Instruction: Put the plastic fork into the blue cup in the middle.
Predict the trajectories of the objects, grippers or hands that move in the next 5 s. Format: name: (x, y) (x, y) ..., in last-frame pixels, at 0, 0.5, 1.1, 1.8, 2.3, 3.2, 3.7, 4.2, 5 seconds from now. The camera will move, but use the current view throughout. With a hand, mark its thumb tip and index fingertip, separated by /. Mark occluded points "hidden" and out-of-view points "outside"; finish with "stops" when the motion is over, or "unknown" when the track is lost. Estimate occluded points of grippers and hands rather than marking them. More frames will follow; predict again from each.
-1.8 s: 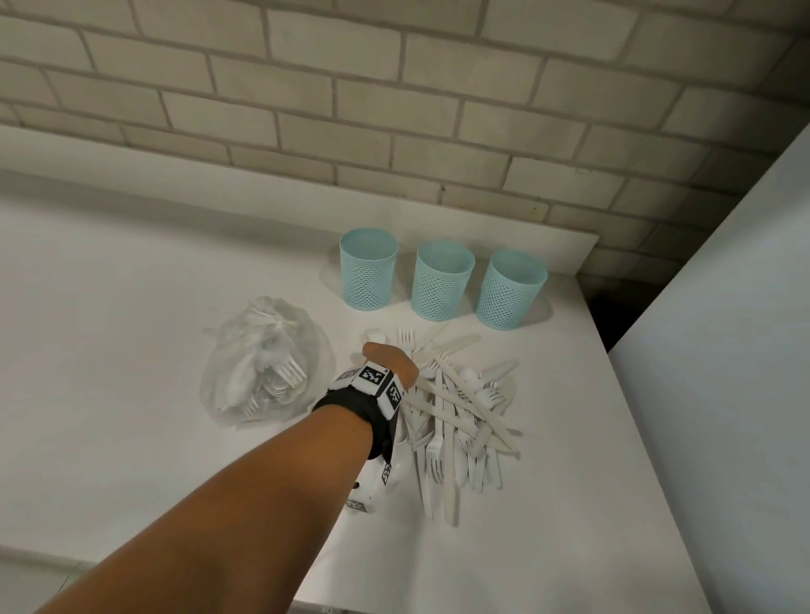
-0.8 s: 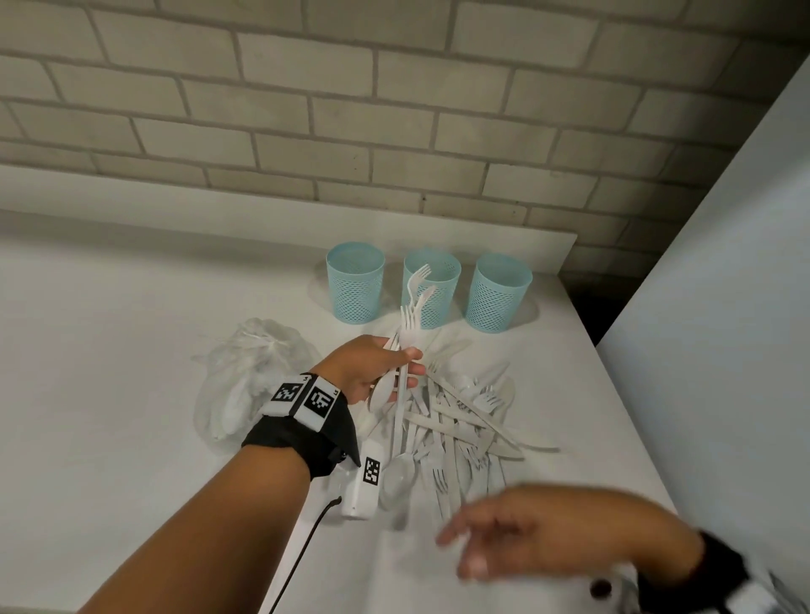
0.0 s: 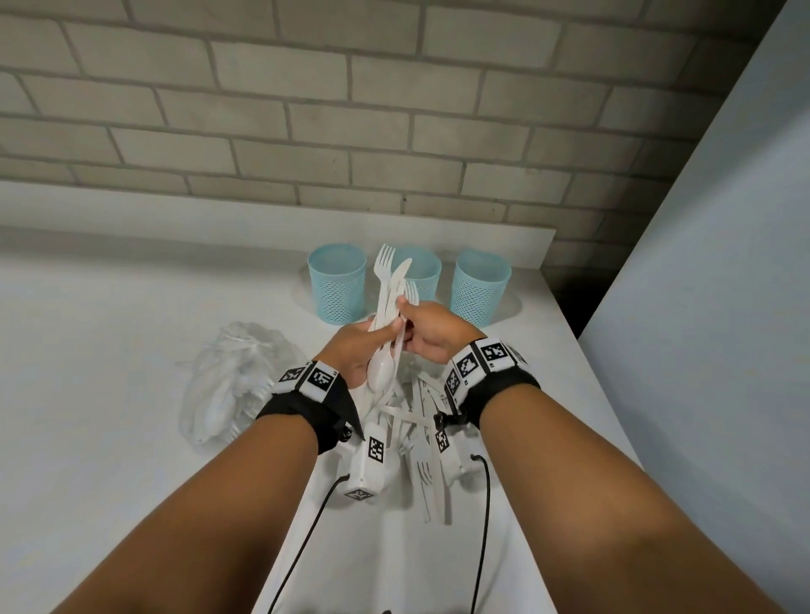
white plastic fork: (409, 317) (458, 296) (437, 278) (471, 297) (460, 257) (421, 262) hidden hidden hidden
white plastic fork: (382, 294) (374, 297) (403, 301) (473, 296) (462, 255) (426, 263) hidden hidden hidden
white plastic knife: (391, 304) (389, 309) (407, 329) (389, 308) (371, 283) (365, 281) (368, 300) (385, 232) (439, 214)
white plastic knife: hidden hidden hidden hidden (372, 314) (364, 313) (365, 317) (366, 321) (375, 288)
white plastic spoon: (385, 354) (376, 363) (376, 376) (374, 362) (373, 337) (370, 336) (367, 338) (370, 340) (351, 333)
left hand: (405, 321)/(409, 323) (392, 325)/(404, 330) (408, 330)/(422, 351) (390, 331)/(406, 331) (381, 303)/(393, 309) (381, 306)/(385, 307) (382, 306)/(384, 305) (383, 315)/(388, 316) (361, 307)/(368, 307)
right hand: (397, 298)/(380, 316) (452, 258)/(442, 272) (408, 268)/(417, 279) (462, 264)/(466, 269) (458, 218)/(447, 238) (412, 187)/(413, 181) (357, 250)/(384, 254) (380, 252)/(389, 274) (411, 254)/(423, 261)

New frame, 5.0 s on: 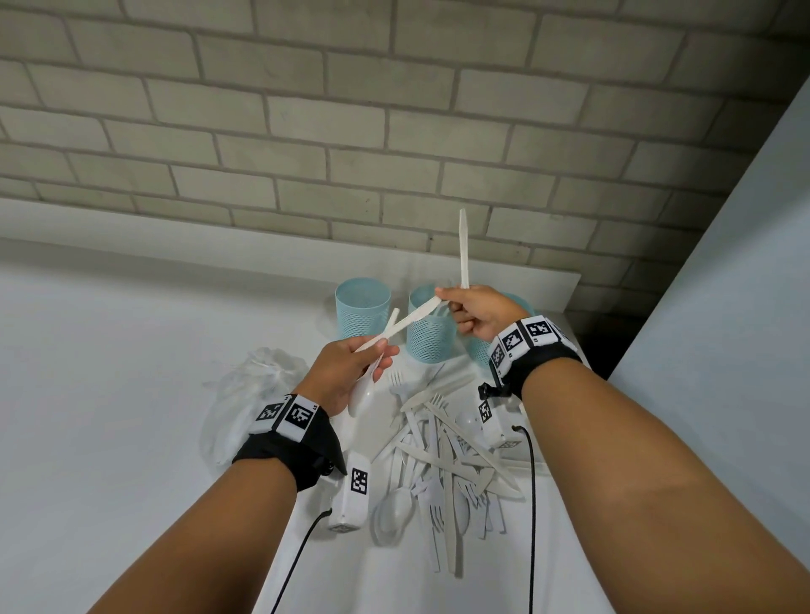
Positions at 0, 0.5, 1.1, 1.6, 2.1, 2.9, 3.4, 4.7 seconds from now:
white plastic knife: (464, 257) (449, 268) (424, 293) (397, 302) (389, 295) (382, 281) (346, 287) (346, 287)
white plastic knife: (399, 324) (400, 322) (406, 325) (405, 328) (395, 303) (382, 287) (342, 293) (342, 293)
white plastic spoon: (372, 367) (368, 361) (375, 360) (377, 377) (363, 361) (361, 353) (393, 334) (523, 315)
left hand: (383, 341)/(391, 342) (375, 336)/(385, 340) (380, 338)/(390, 342) (387, 351)/(394, 347) (368, 332)/(374, 328) (361, 320)/(371, 316) (400, 336)/(403, 322) (444, 415)/(389, 385)
right hand: (435, 293)/(446, 300) (454, 282)/(446, 288) (459, 281)/(454, 280) (433, 288)/(423, 297) (414, 264)/(409, 261) (383, 244)/(376, 253) (408, 291)/(426, 322) (447, 357)/(442, 357)

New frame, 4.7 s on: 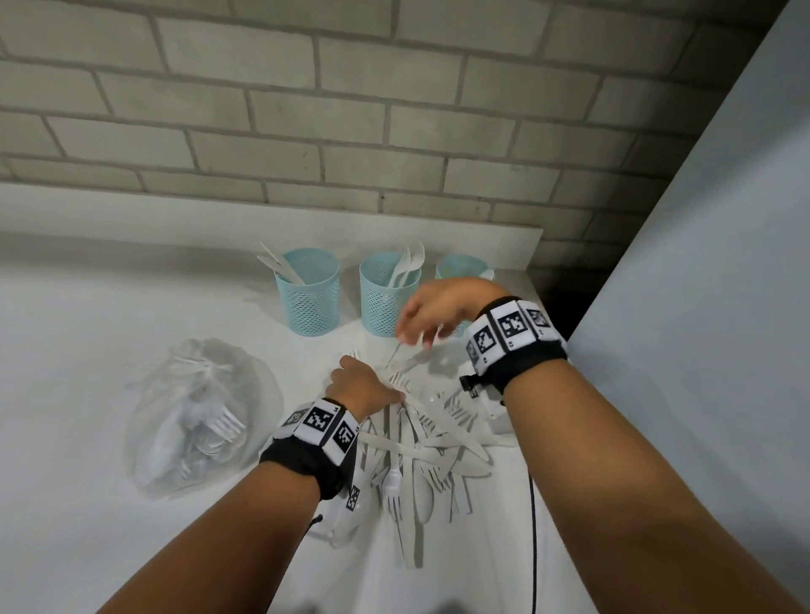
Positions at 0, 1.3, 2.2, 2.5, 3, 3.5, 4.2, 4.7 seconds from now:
white plastic knife: hidden (398, 309) (406, 294) (378, 219) (328, 258) (329, 266) stops
white plastic fork: hidden (389, 364) (388, 344) (349, 333) (324, 331) (361, 339) (415, 290) (404, 307)
white plastic fork: hidden (364, 310) (331, 283) (287, 274) (260, 275) (289, 282) (354, 304) (368, 314)
white plastic fork: hidden hidden (350, 310) (307, 303) (281, 304) (314, 309) (359, 339) (370, 343)
left hand: (404, 394)/(343, 366) (374, 320)/(381, 316) (349, 298)/(354, 296) (306, 290)/(309, 292) (281, 291)/(283, 289) (316, 297)/(313, 296) (363, 320)/(368, 313) (372, 321)/(380, 306)
right hand: (402, 335)/(398, 334) (383, 315)/(374, 311) (398, 283)/(388, 277) (373, 210)/(374, 200) (320, 244)/(333, 223) (348, 349)/(359, 356) (429, 268)/(425, 275) (377, 275)/(385, 280)

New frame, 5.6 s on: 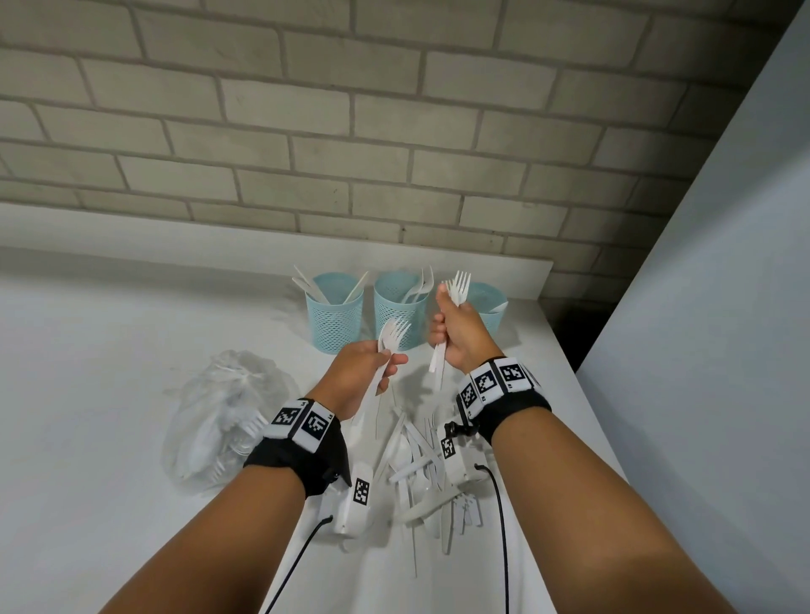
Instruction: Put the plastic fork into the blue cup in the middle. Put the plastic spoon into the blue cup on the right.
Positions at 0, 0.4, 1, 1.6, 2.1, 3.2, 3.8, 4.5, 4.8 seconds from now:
white plastic fork: (448, 323) (424, 337) (451, 260) (414, 269) hidden (407, 286) stops
white plastic fork: (445, 325) (420, 337) (447, 261) (411, 271) hidden (394, 286) stops
white plastic fork: (383, 358) (387, 347) (456, 257) (416, 269) hidden (418, 286) stops
white plastic spoon: (378, 362) (376, 353) (357, 351) (363, 348) (381, 340) (505, 285) (494, 303) stops
bunch of white plastic knives: hidden hidden hidden hidden hidden hidden hidden (439, 464) (426, 442)
bunch of white plastic spoons: hidden hidden hidden hidden hidden hidden hidden (415, 460) (405, 440)
left hand: (386, 352)/(399, 347) (391, 341)/(397, 335) (366, 332)/(377, 332) (367, 328)/(382, 331) (386, 326)/(400, 328) (417, 415)/(384, 394) (409, 396)/(379, 379) (423, 388)/(411, 421) (415, 373)/(406, 394)
right hand: (437, 287)/(437, 302) (393, 319)/(397, 325) (449, 222)/(449, 221) (397, 246)/(417, 234) (371, 262)/(378, 270) (496, 269)/(515, 262) (501, 411)/(531, 403) (436, 405)/(447, 428) (420, 381)/(417, 394)

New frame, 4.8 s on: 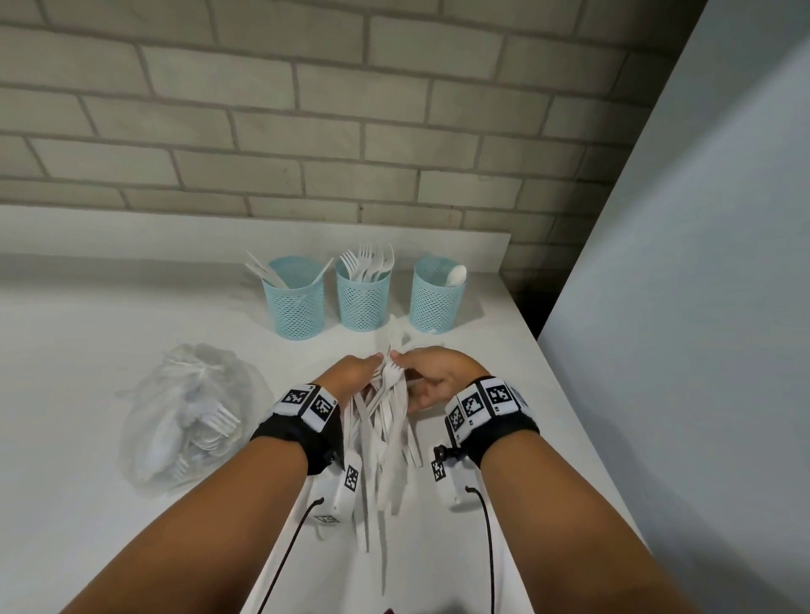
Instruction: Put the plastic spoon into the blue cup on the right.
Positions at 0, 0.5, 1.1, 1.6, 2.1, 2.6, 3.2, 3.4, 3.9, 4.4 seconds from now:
bunch of white plastic knives: (396, 418) (393, 318) (400, 282) (403, 292) (411, 293) (415, 292) (401, 310) stops
white plastic fork: hidden (390, 318) (394, 293) (397, 289) (405, 288) (408, 294) (399, 301) (399, 302) (386, 307) (383, 305)
white plastic fork: hidden hidden hidden hidden hidden (399, 308) (378, 324) (378, 324) (375, 324) (371, 324)
bunch of white plastic spoons: (376, 418) (361, 350) (347, 323) (334, 301) (355, 324) (358, 323) (356, 334) (356, 334) (365, 334) (365, 330)
left hand: (381, 352)/(374, 373) (368, 330)/(368, 320) (336, 287)/(339, 285) (336, 281)/(336, 280) (367, 304)/(370, 306) (362, 307)/(372, 304) (394, 319)/(389, 313) (389, 317)/(388, 317) (386, 313)/(394, 313) (383, 314)/(393, 306)
right hand: (386, 359)/(384, 372) (378, 318)/(375, 316) (387, 288)/(385, 278) (393, 276)/(381, 277) (406, 271)/(393, 283) (405, 284)/(393, 285) (390, 300)/(373, 298) (388, 302)/(373, 299) (385, 300)/(374, 289) (391, 294)/(374, 292)

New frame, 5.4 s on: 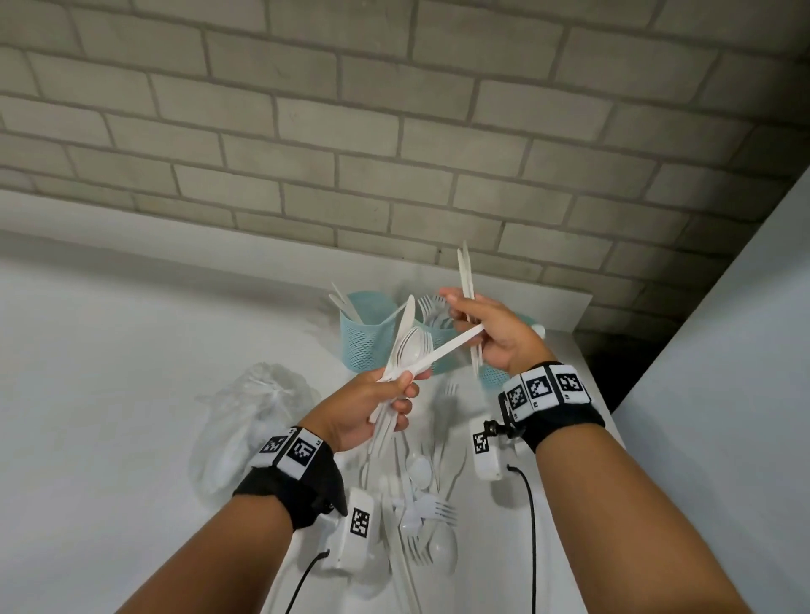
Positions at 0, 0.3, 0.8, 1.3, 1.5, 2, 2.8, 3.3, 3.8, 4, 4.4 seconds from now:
bunch of white plastic knives: (471, 306) (452, 318) (438, 287) (413, 261) (389, 294) (394, 309) stops
white plastic fork: (437, 353) (449, 361) (434, 354) (401, 332) (404, 332) (412, 339) (466, 349) (453, 359) (486, 367) (488, 363) (502, 274)
white plastic fork: (397, 377) (401, 381) (389, 380) (364, 366) (365, 365) (379, 369) (423, 380) (436, 375) (468, 373) (485, 364) (496, 276)
bunch of white plastic spoons: (397, 380) (402, 381) (391, 381) (365, 366) (366, 365) (376, 372) (418, 382) (426, 379) (417, 375) (409, 372) (395, 375)
left hand: (412, 374)/(430, 374) (417, 379)/(437, 383) (404, 374)/(424, 377) (374, 356)/(399, 355) (376, 356)/(399, 354) (395, 354)/(409, 357) (432, 374)/(446, 372) (438, 370)/(456, 369) (428, 374)/(436, 370) (413, 363)/(423, 361) (398, 370)/(408, 364)
right hand: (450, 299)/(442, 294) (422, 312)/(409, 317) (425, 268)/(415, 291) (396, 240)/(391, 248) (379, 250)/(384, 248) (419, 265)/(419, 278) (456, 341)/(454, 338) (432, 351)/(431, 361) (483, 338)/(467, 352) (492, 325)/(475, 339) (499, 261)/(490, 257)

